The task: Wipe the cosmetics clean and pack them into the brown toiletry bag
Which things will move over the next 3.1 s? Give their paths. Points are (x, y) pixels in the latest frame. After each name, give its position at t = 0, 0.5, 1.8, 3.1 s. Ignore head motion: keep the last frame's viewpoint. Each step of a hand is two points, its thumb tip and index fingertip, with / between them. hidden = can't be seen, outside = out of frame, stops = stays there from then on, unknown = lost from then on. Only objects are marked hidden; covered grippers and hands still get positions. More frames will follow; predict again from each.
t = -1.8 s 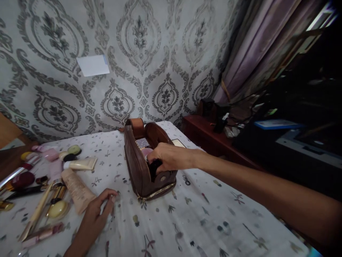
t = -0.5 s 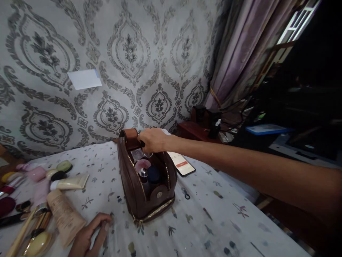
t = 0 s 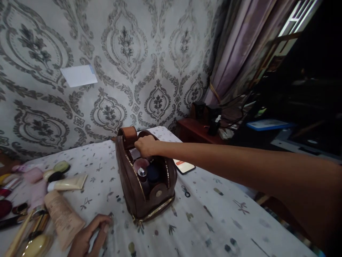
right hand: (144, 156)/(140, 151) (149, 159)/(145, 154) (149, 158)/(142, 150) (146, 178)/(139, 169)

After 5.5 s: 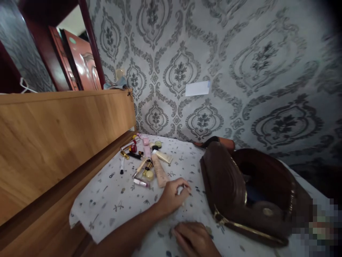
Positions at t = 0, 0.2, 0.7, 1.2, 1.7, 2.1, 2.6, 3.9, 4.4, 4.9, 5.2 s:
white wipe: hidden hidden hidden (137, 155) (159, 180) (170, 187) (171, 186) hidden hidden (126, 150) (144, 165)
short square gold lipstick: hidden hidden hidden hidden (169, 173) (181, 184) (179, 185) (181, 188) stops
long shiny gold lipstick tube: (125, 154) (125, 154) (125, 154) (125, 154) (125, 154) (125, 154) (125, 154) hidden hidden (133, 156) (156, 170)
left hand: (186, 189)/(190, 191) (168, 168)/(170, 169) (142, 151)/(139, 150) (138, 146)/(137, 147) (170, 175)/(171, 169) (178, 187)/(179, 179) (176, 187)/(177, 183) (125, 158)/(130, 158) (126, 158)/(128, 158) (132, 150)/(132, 151) (154, 160)/(152, 161)
right hand: (175, 227)/(176, 243) (172, 219)/(182, 240) (166, 190)/(166, 201) (167, 191)/(165, 201) (176, 186)/(170, 186) (179, 184)/(179, 187) (179, 185)/(179, 185) (166, 200)/(164, 193) unknown

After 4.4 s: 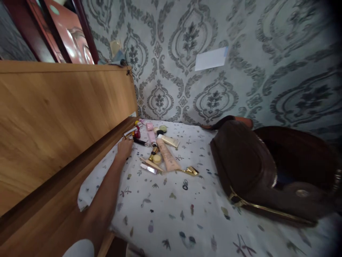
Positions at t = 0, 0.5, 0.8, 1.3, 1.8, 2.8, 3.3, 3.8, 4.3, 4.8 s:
white wipe: hidden (131, 135) (152, 149) (177, 167) (178, 169) (178, 167) (182, 173) (177, 170) stops
long shiny gold lipstick tube: hidden (139, 141) (168, 153) (196, 175) (196, 175) (200, 174) (201, 176) (197, 176) (197, 180) (204, 183)
left hand: (131, 144)/(133, 144) (138, 135)/(137, 136) (164, 143)/(161, 145) (180, 152)/(184, 154) (188, 165)/(191, 164) (183, 157)/(185, 155) (189, 165)/(192, 158) (188, 165)/(187, 163) (189, 169)/(187, 164) (193, 171)/(185, 164)

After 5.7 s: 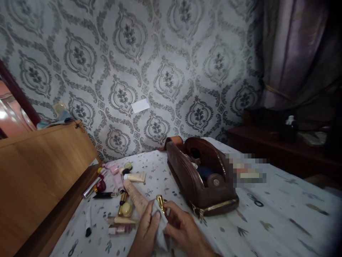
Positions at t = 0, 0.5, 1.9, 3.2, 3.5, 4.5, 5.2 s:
white wipe: (160, 225) (155, 222) (161, 222) hidden (165, 210) (155, 215) (159, 197)
long shiny gold lipstick tube: (162, 206) (163, 215) hidden (166, 212) (172, 218) (163, 226) (168, 208)
left hand: (157, 212)/(155, 199) (154, 216)/(152, 205) (166, 230)/(164, 208) unknown
right hand: (161, 225)/(160, 216) (163, 218)/(163, 214) (162, 208)/(166, 217) (164, 212)/(162, 208) (165, 215)/(166, 219) (159, 235)/(159, 229) (164, 216)/(164, 215)

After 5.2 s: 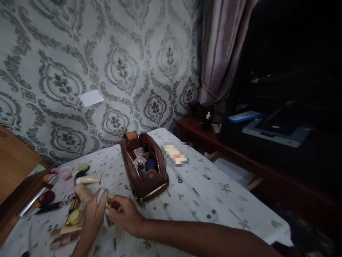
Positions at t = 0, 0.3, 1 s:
long shiny gold lipstick tube: (110, 206) (114, 200) (111, 203)
left hand: (107, 192)/(105, 203) (110, 184)/(109, 198) unknown
right hand: (106, 213)/(106, 213) (110, 210)/(114, 206) (112, 214)/(108, 203)

